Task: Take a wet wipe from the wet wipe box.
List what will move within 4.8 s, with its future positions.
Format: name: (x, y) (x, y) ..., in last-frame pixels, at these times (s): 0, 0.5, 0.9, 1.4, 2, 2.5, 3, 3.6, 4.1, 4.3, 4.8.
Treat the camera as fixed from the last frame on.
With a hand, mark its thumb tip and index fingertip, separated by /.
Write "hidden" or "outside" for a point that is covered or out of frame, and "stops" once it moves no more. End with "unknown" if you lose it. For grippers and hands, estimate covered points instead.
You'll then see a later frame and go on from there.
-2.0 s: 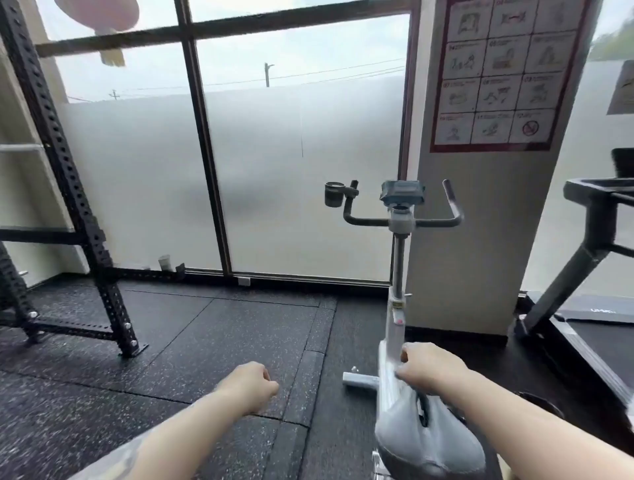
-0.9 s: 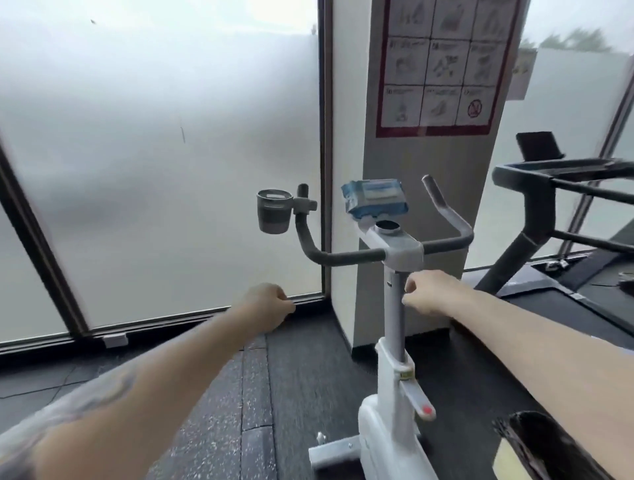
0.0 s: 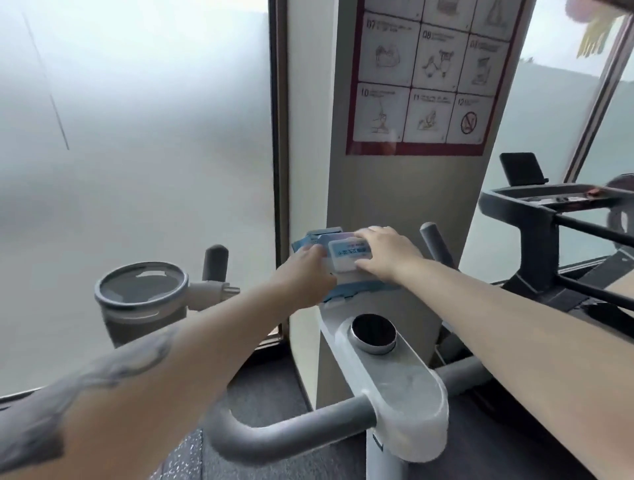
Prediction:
blue and white wet wipe pack with flip lid: (344, 260) (343, 267) (350, 267) (341, 267) (339, 267) (350, 265) (346, 266) (350, 266) (356, 261) (353, 261) (351, 263)
white wet wipe: hidden hidden hidden hidden hidden hidden hidden (374, 221) (430, 253) (414, 259) (412, 260)
left hand: (332, 272)/(328, 249) (348, 281)/(335, 245) (337, 271)/(342, 239) (338, 269)/(341, 239) (339, 266)/(341, 244) (346, 268)/(348, 238) (346, 269)/(345, 243) (350, 266)/(347, 244) (348, 262)/(364, 240) (344, 270)/(356, 267) (334, 258)/(350, 235)
right hand: (356, 256)/(354, 231) (345, 262)/(348, 242) (381, 278)/(381, 284) (337, 250)/(353, 252) (339, 252)/(348, 255) (382, 251)/(368, 253) (351, 251)/(353, 252) (405, 179)/(400, 182) (428, 182)/(425, 181) (425, 194)/(420, 194) (426, 195)/(422, 193)

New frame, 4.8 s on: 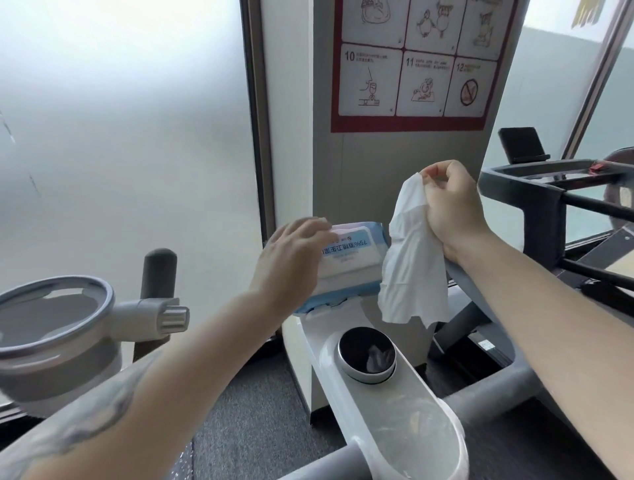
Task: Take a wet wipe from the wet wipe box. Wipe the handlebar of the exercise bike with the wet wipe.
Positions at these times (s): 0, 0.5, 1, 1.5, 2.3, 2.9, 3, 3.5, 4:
white wet wipe: (412, 257) (356, 264) (307, 279) (334, 273) (368, 309) (376, 336) (358, 344) (373, 343) (367, 356)
left hand: (316, 257)/(335, 228) (369, 231)/(357, 207) (301, 189)/(315, 216) (304, 246)/(294, 227) (329, 261)/(337, 281) (293, 349)/(306, 352) (280, 358)/(298, 359) (301, 440)/(309, 430) (282, 470)/(285, 461)
right hand: (428, 174)/(423, 172) (373, 169)/(367, 174) (321, 236)/(300, 241) (353, 250)/(351, 227) (374, 299)/(363, 281) (367, 360)/(347, 322) (350, 373)/(329, 331) (370, 368)/(346, 332) (369, 379)/(344, 349)

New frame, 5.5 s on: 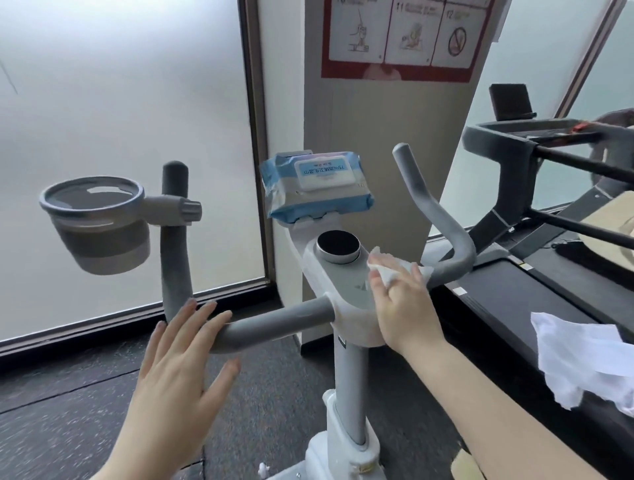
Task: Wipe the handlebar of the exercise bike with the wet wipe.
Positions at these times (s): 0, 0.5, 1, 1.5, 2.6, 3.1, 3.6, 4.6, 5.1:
white wet wipe: (394, 270) (360, 281) (348, 291) (307, 275) (323, 293) (234, 324) (186, 294) (172, 294) (163, 268)
left hand: (239, 363)/(236, 317) (236, 361)/(237, 317) (197, 319)/(192, 271) (196, 317)/(186, 273) (201, 331)/(199, 290) (176, 319)/(188, 276) (129, 225)/(148, 183) (113, 214)/(143, 192) (123, 209)/(147, 197)
right hand: (376, 265)/(368, 251) (324, 307)/(326, 285) (306, 317)/(315, 288) (273, 282)/(288, 291) (287, 328)/(303, 296) (186, 353)/(206, 302) (146, 347)/(166, 302) (158, 326)/(183, 276) (140, 295)/(174, 247)

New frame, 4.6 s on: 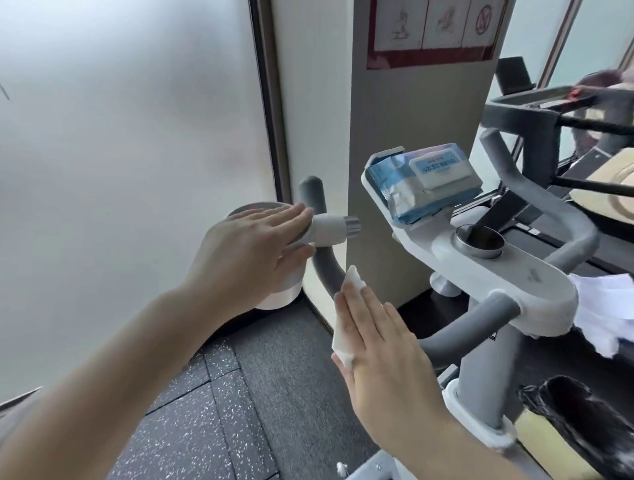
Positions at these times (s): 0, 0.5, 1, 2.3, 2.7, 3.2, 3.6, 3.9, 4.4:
white wet wipe: (348, 317) (328, 292) (366, 339) (420, 352) (389, 338) (454, 335) (439, 348) (492, 284) (527, 250)
left hand: (310, 243)/(310, 214) (307, 237)/(326, 220) (328, 292)/(352, 253) (366, 299)/(365, 267) (362, 312)/(362, 272) (376, 312)/(359, 269) (381, 314)/(356, 270) (431, 340)/(394, 286) (438, 342)/(400, 291)
right hand: (347, 353)/(350, 296) (313, 323)/(333, 268) (362, 347)/(367, 306) (410, 359)/(397, 324) (385, 333)/(381, 320) (450, 361)/(433, 314) (438, 379)/(415, 329) (539, 309)/(494, 287) (530, 269)/(503, 247)

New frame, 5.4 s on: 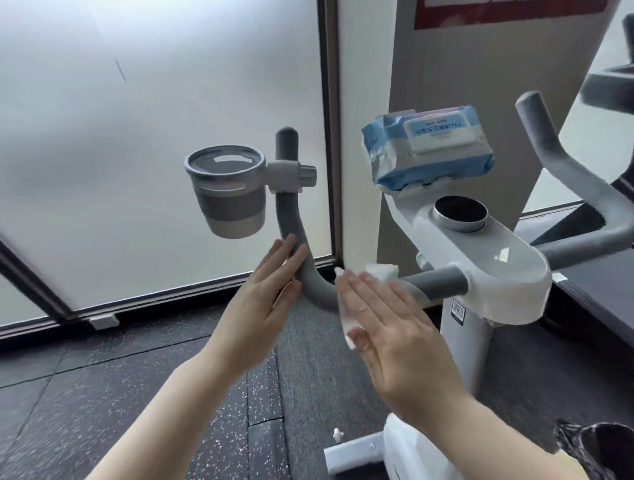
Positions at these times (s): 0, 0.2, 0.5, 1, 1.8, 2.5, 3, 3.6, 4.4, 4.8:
white wet wipe: (367, 292) (375, 291) (380, 292) (323, 285) (289, 251) (298, 229) (287, 237) (275, 247) (312, 236) (352, 291)
left hand: (298, 281)/(308, 243) (291, 261)/(301, 233) (233, 157)/(240, 137) (224, 169)/(249, 156) (229, 170)/(253, 168) (225, 168)/(253, 166) (266, 168)/(288, 147) (258, 154)/(281, 150) (220, 150)/(249, 158) (210, 151)/(241, 163)
right hand: (348, 323)/(338, 280) (321, 307)/(320, 266) (318, 306)/(321, 261) (307, 293)/(335, 262) (293, 249)/(313, 235) (285, 272)/(302, 253) (284, 247)/(305, 217) (299, 205)/(289, 230) (260, 261)/(283, 234) (359, 300)/(361, 277)

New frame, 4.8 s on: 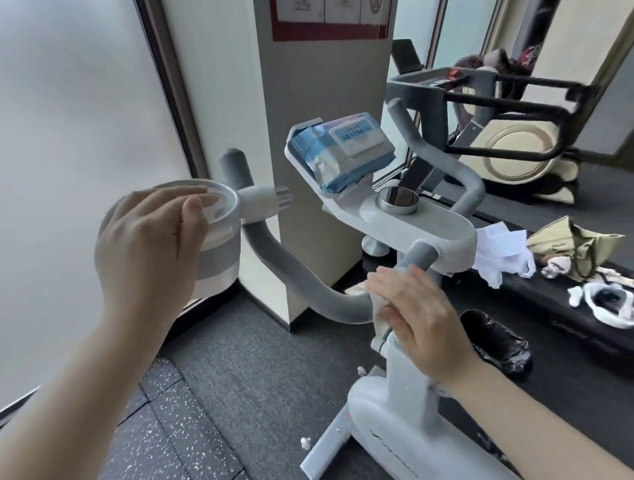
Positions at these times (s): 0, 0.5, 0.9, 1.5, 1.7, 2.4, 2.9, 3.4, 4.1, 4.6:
white wet wipe: (369, 294) (306, 255) (167, 214) (235, 174) (231, 160) (299, 188) (224, 174) (223, 177) (222, 182) (172, 275)
left hand: (184, 193)/(209, 199) (179, 210)/(193, 182) (152, 220)/(153, 170) (150, 216)/(153, 170) (153, 208)/(180, 179) (162, 205)/(176, 169) (136, 195)/(150, 170) (150, 208)/(153, 203) (144, 232)/(157, 204) (141, 229)/(166, 205)
right hand: (383, 299)/(369, 279) (321, 245)/(316, 285) (181, 238)/(179, 216) (242, 210)/(245, 182) (248, 189)/(243, 181) (299, 156)/(308, 185) (230, 167)/(212, 162) (116, 238)/(84, 224) (231, 172)/(199, 167) (224, 279)/(176, 266)

